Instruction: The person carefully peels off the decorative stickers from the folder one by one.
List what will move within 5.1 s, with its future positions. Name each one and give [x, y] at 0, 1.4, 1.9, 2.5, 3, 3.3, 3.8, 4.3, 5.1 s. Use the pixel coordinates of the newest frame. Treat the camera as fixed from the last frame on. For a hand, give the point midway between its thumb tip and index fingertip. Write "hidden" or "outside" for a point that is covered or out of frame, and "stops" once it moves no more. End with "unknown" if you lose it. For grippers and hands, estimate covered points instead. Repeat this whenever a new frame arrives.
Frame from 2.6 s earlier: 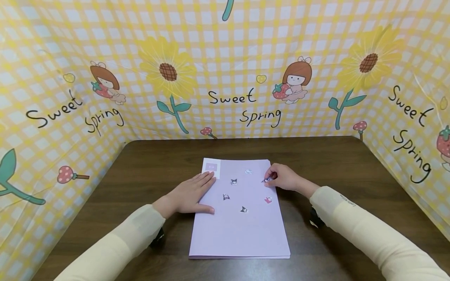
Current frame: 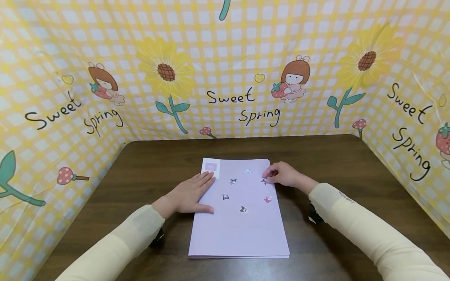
black and purple cartoon sticker: [265, 180] [267, 180] [269, 176] [274, 172] [278, 170] [277, 169] [284, 163] stops
right hand: [257, 179] [259, 177] [262, 174] [265, 171] [269, 169] [271, 168] [277, 162] stops

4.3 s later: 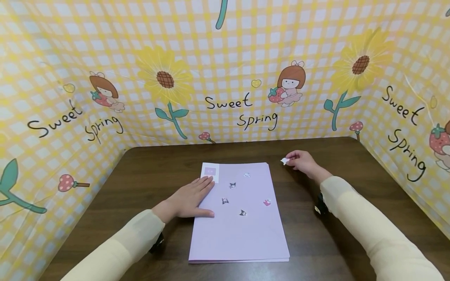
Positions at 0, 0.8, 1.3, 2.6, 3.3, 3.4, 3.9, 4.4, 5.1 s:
right hand: [278, 160] [276, 162] [276, 163] [276, 163] [276, 161] [275, 160] [268, 167] [261, 185] [258, 201]

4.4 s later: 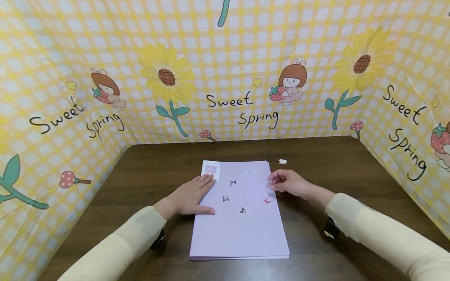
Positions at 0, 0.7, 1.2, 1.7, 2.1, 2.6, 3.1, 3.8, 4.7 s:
right hand: [262, 184] [258, 199] [258, 200] [258, 200] [259, 201] [259, 201] [259, 201] [258, 195] [260, 190]

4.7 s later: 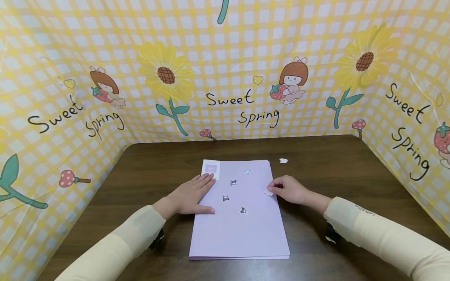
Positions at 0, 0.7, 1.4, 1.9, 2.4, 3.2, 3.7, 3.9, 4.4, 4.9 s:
pink cartoon sticker: [268, 192] [271, 198] [271, 193] [279, 181] [293, 167] [300, 158] [298, 158] [297, 158] stops
right hand: [260, 189] [261, 197] [264, 190] [273, 178] [285, 165] [292, 155] [291, 156] [289, 156] [289, 157] [285, 155]

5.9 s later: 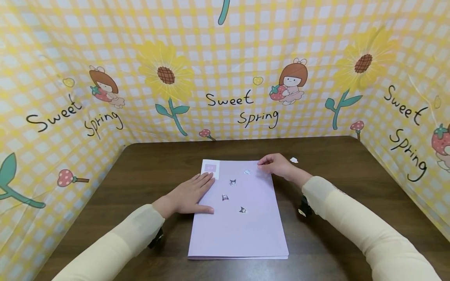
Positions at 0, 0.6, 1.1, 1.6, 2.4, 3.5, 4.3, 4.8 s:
right hand: [250, 166] [244, 169] [240, 172] stops

